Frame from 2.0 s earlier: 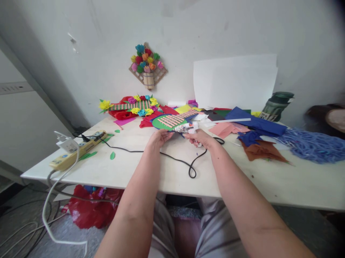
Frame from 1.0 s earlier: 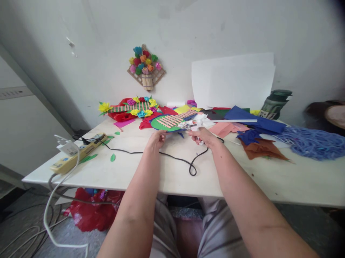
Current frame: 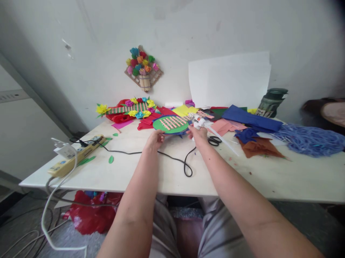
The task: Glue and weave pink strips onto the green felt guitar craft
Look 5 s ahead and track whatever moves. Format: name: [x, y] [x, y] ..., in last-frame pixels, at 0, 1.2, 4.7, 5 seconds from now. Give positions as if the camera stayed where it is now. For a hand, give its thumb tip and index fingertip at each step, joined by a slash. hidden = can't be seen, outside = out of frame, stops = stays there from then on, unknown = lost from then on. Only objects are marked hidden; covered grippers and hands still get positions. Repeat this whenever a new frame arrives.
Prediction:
left hand: [163, 133]/[162, 131] [163, 132]/[160, 131] [137, 127]/[143, 131] [144, 128]/[143, 132]

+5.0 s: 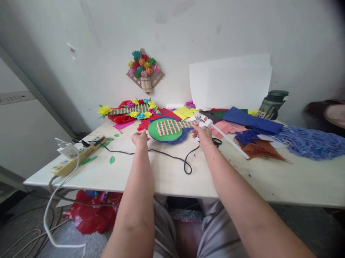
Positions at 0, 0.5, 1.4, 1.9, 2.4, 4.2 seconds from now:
left hand: [145, 129]/[144, 133] [144, 128]/[146, 131] [146, 130]/[145, 134] [159, 134]/[158, 138] [157, 134]/[159, 134] [142, 126]/[145, 131]

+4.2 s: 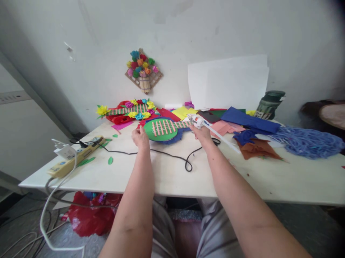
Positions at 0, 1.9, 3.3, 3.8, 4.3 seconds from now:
thin pale strip: hidden [196, 134] [175, 134] [171, 137] [172, 138]
left hand: [140, 127]/[143, 131] [151, 131]/[151, 139] [156, 132]/[158, 132] [157, 133]/[160, 133] [155, 131]/[159, 133]

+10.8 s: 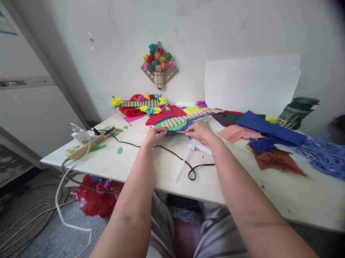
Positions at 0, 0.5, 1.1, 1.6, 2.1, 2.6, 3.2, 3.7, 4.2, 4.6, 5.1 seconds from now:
left hand: [167, 132]/[169, 131] [169, 133]/[171, 132] [169, 132]/[170, 132] [169, 132]/[170, 132] [169, 132]/[170, 132] [169, 133]/[171, 133] [162, 129]/[157, 125] [167, 130]/[167, 127] [167, 129]/[168, 127] [166, 130]/[167, 127] [159, 127]/[160, 127]

